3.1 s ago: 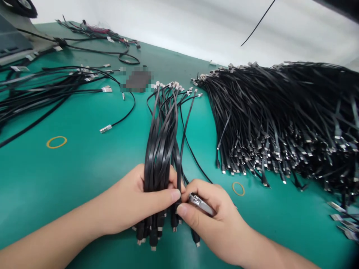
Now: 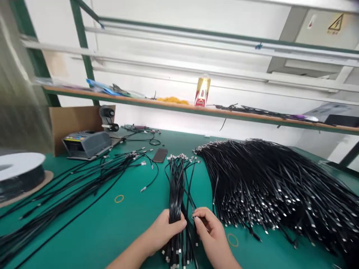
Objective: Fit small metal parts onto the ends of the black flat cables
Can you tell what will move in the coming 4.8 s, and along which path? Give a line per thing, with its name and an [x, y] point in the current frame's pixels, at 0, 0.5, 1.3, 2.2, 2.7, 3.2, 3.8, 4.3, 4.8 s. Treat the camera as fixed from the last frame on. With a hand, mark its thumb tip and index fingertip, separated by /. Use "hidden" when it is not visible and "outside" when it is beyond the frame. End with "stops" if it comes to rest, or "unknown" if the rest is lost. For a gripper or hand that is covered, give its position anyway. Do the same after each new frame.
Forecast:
bundle of black flat cables: [177, 200] [172, 202] [170, 197] [174, 197] [174, 198] stops
silver nail clippers: [196, 217] hidden hidden [198, 235] [201, 237] [205, 241] [199, 237] [199, 243] [221, 235]
left hand: [189, 221]/[182, 225] [180, 208]/[176, 216] [177, 206]/[179, 209] [184, 212]/[184, 210] [186, 214]/[183, 222] [183, 207]/[181, 222] [189, 222]/[188, 221] [187, 220]/[184, 224] [186, 216]/[180, 227]
right hand: [196, 216]/[193, 220] [196, 238]/[191, 238] [197, 244]/[190, 241] [186, 233]/[185, 238] [187, 234]/[191, 243] [192, 244]/[195, 241] [186, 232]/[193, 244] [186, 242]/[192, 252] [212, 233]/[213, 242]

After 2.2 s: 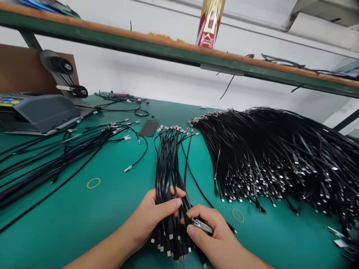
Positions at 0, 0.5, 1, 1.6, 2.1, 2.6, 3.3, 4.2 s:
silver nail clippers: [202, 226] [205, 226] [216, 239] [204, 227] [204, 235] [237, 229] [203, 250] [211, 238]
left hand: [182, 199]/[182, 194] [186, 203]/[182, 210] [181, 194]/[178, 209] [190, 212]/[188, 208] [187, 209]/[183, 213] [186, 204]/[177, 218] [184, 201]/[185, 204] [186, 205]/[179, 214]
right hand: [187, 226]/[184, 228] [188, 225]/[192, 232] [199, 247]/[200, 238] [187, 224]/[195, 235] [187, 236]/[195, 245] [224, 226]/[226, 237] [189, 254]/[195, 256] [197, 239]/[201, 244]

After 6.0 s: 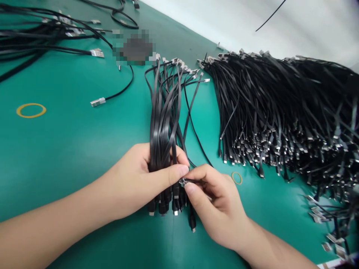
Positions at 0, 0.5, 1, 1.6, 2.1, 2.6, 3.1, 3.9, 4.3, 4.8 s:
silver nail clippers: [191, 182] [190, 183] [189, 182] [188, 183] [191, 177] [191, 180] [188, 181] [196, 172] [193, 185] [202, 181]
right hand: [187, 186]/[186, 190] [185, 186]/[184, 189] [183, 186]/[182, 189] [184, 183]/[188, 193] [191, 183]/[185, 178] [189, 186]/[185, 177] [187, 186]/[182, 179] [193, 177]/[188, 174] [195, 186]/[186, 186] [187, 188]/[197, 177]

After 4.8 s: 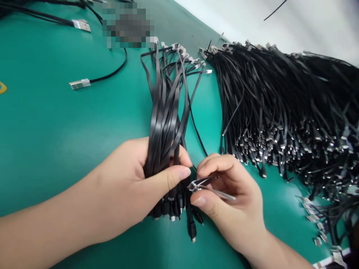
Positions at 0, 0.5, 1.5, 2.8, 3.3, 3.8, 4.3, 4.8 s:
silver nail clippers: [208, 185] [205, 177] [200, 166] [198, 169] [216, 189] [208, 202] stops
left hand: [190, 164]/[189, 173] [189, 167]/[186, 172] [193, 165]/[188, 171] [186, 169]/[197, 176] [189, 167]/[189, 173] [193, 170]/[192, 170] stops
right hand: [189, 194]/[200, 180] [216, 178]/[199, 169] [196, 174]/[202, 160] [194, 167]/[197, 162] [212, 177]/[200, 174] [183, 192]/[179, 195] [183, 189]/[187, 198] [183, 191]/[184, 197]

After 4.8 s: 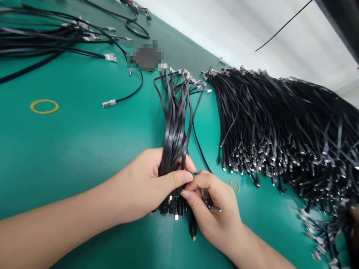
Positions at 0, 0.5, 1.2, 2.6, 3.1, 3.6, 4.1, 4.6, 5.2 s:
silver nail clippers: [209, 200] [211, 205] [213, 206] [204, 175] [198, 173] [199, 172] [196, 173] stops
left hand: [194, 174]/[193, 174] [195, 171]/[193, 172] [194, 170]/[190, 172] [197, 167]/[189, 169] [197, 166]/[193, 169] [195, 166]/[195, 148] [195, 164]/[195, 148] [196, 163]/[194, 145] [195, 164]/[196, 149]
right hand: [186, 192]/[188, 196] [188, 195]/[188, 197] [187, 199]/[186, 188] [212, 181]/[211, 159] [205, 172]/[200, 158] [206, 174]/[207, 160] [203, 177]/[205, 162] [200, 177]/[205, 163] [201, 177]/[205, 165]

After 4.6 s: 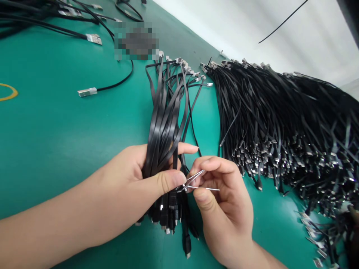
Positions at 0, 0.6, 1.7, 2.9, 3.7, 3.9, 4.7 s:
silver nail clippers: [192, 182] [191, 183] [200, 175] [193, 176] [192, 178] [193, 178] [204, 189]
left hand: [191, 169]/[190, 145] [191, 170]/[192, 150] [189, 168]/[187, 166] [185, 168]/[192, 169] [182, 168]/[189, 174] [184, 169]/[191, 176] [190, 173]/[186, 174]
right hand: [197, 186]/[203, 169] [198, 187]/[204, 172] [199, 179]/[211, 170] [189, 183]/[194, 168] [190, 181]/[198, 179] [189, 181]/[199, 181] [204, 178]/[202, 181]

